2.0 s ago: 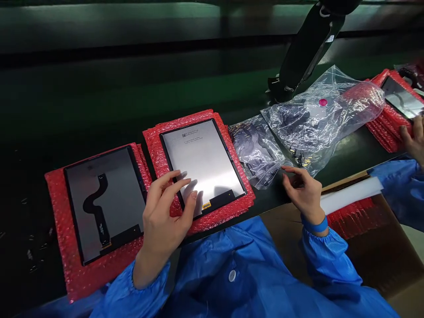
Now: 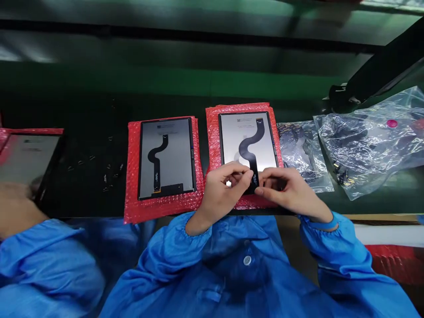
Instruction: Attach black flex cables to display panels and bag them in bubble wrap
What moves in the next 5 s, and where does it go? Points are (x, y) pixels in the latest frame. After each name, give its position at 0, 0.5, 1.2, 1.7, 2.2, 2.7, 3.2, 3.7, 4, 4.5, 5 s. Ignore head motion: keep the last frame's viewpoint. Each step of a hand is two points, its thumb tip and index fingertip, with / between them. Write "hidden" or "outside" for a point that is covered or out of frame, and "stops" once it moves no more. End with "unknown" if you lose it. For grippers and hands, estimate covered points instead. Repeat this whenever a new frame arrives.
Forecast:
black flex cable: (245, 148) (248, 144) (247, 146) (246, 147) (245, 148) (244, 148) (242, 148) (234, 151) stops
left hand: (254, 172)/(252, 181) (234, 187)/(239, 182) (239, 198)/(245, 190) (239, 198)/(243, 192) (240, 197)/(243, 192) (240, 198)/(243, 193) (240, 198)/(243, 194) (241, 198)/(240, 193) (242, 199)/(240, 190) (243, 200)/(242, 192) (235, 200)/(245, 194)
right hand: (249, 195)/(258, 193) (252, 183)/(256, 181) (247, 184)/(250, 183) (246, 181)/(252, 188) (247, 180)/(251, 188) (247, 181)/(252, 188) (248, 182)/(251, 187) (249, 186)/(257, 191) (249, 186)/(260, 191) (248, 188)/(258, 194) (249, 187)/(254, 195)

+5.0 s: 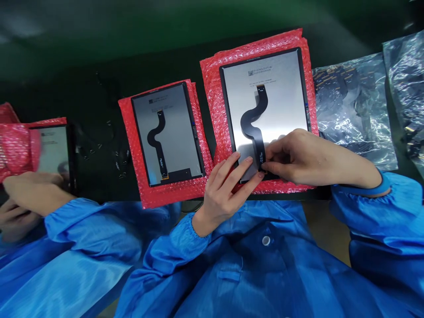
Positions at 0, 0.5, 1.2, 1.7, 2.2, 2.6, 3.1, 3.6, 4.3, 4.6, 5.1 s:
silver-backed display panel: (266, 115) (265, 116) (267, 124) (266, 127) (194, 138) (167, 148) (170, 147) (155, 140) stops
black flex cable: (246, 125) (247, 123) (245, 123) (246, 121) (174, 132) (153, 143) (155, 143) (149, 139) stops
red bubble wrap bag: (264, 120) (264, 120) (266, 130) (264, 134) (191, 143) (169, 154) (171, 153) (154, 146) stops
red bubble wrap bag: hidden hidden hidden hidden (265, 133) (265, 133) (265, 133) (265, 133) (265, 133) (264, 122) (268, 124)
left hand: (251, 180)/(263, 176) (255, 186)/(262, 171) (222, 137)/(217, 145) (236, 129)/(223, 116) (163, 148)/(144, 120) (141, 150)/(129, 130) (129, 149)/(108, 133) (236, 165)/(246, 150) (258, 176)/(266, 159) (259, 173)/(263, 169) (271, 166)/(274, 168)
right hand: (267, 167)/(274, 177) (260, 165)/(274, 172) (293, 99)/(297, 90) (290, 106)/(291, 96) (280, 117)/(274, 109) (280, 116)/(274, 111) (280, 117)/(275, 112) (361, 105)/(340, 112) (341, 167)/(332, 166) (310, 183)/(305, 187) (275, 189)/(258, 171)

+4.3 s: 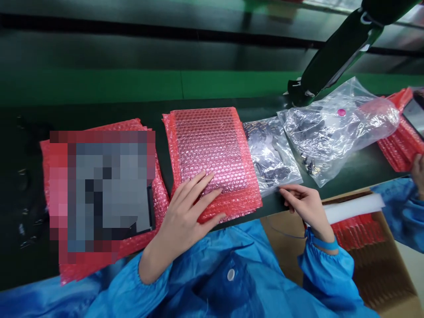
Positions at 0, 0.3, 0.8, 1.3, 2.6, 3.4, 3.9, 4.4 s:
red bubble wrap bag: (212, 163) (213, 163) (211, 166) (216, 166) (219, 178) (219, 172) (220, 163) (204, 158)
left hand: (218, 209)/(222, 191) (218, 206)/(221, 201) (223, 197)/(225, 198) (207, 152)/(207, 139) (216, 151)/(205, 122) (218, 145)/(209, 122) (218, 143)/(209, 118) (205, 129)/(204, 100)
right hand: (279, 189)/(277, 189) (260, 206)/(260, 212) (231, 218)/(217, 204) (221, 207)/(222, 233) unknown

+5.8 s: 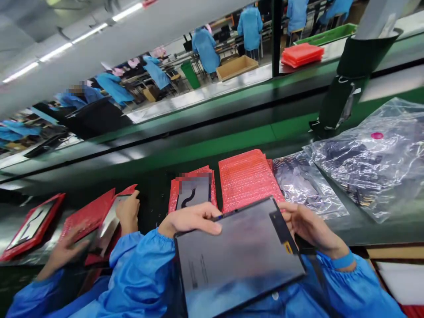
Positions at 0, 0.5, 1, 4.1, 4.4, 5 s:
silver-backed display panel: (238, 258) (231, 196) (248, 185) (255, 191) stops
black flex cable: hidden hidden hidden (213, 130) (209, 123) (208, 122)
left hand: (222, 230)/(216, 233) (187, 164)/(206, 168) (233, 178)/(230, 170) (246, 211)/(237, 193) (248, 211)/(240, 193) (249, 211)/(242, 193)
right hand: (292, 202)/(270, 208) (259, 223)/(253, 212) (253, 223)/(248, 211) (224, 136)/(233, 140) (213, 125)/(217, 129) (211, 127)/(216, 126)

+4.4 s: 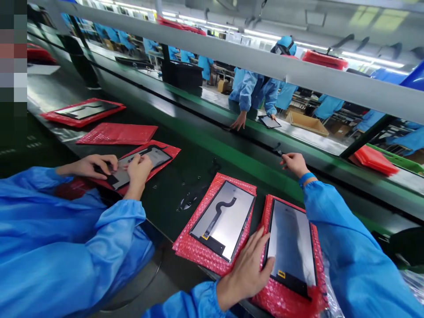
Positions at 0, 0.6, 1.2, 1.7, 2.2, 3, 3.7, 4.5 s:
silver-backed display panel: (291, 245) (292, 245) (293, 244) (293, 241) (292, 237) (290, 233) (292, 234) (283, 231)
left hand: (272, 260)/(270, 234) (275, 262)/(272, 235) (273, 261)/(271, 234) (269, 252)/(271, 236) (268, 245)/(272, 235) (268, 246)/(274, 236) (268, 247)/(274, 237) (267, 243)/(269, 228)
right hand: (280, 155)/(280, 160) (273, 153)/(275, 155) (276, 150)/(276, 154) (372, 296)/(373, 310) outside outside (343, 314)/outside outside

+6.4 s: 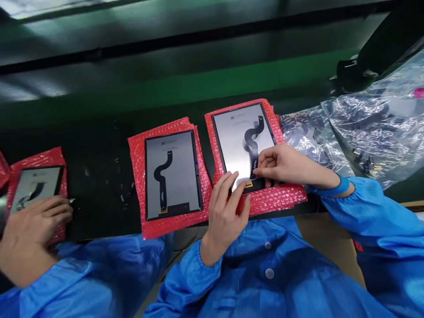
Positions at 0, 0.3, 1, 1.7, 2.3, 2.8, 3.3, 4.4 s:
black flex cable: (250, 139) (241, 143) (239, 145) (239, 146) (238, 149) (235, 151) (228, 152) (228, 152)
left hand: (244, 196)/(249, 184) (243, 197)/(249, 187) (243, 197)/(248, 190) (243, 197)/(249, 190) (244, 197)/(248, 191) (246, 198)/(245, 189) (245, 197)/(242, 187) (236, 208)/(250, 190)
right hand: (251, 175)/(260, 176) (244, 181)/(260, 179) (248, 179)/(258, 185) (247, 179)/(258, 186) (249, 182)/(258, 189) (251, 184)/(264, 190) (252, 184)/(262, 190) (250, 182)/(260, 191)

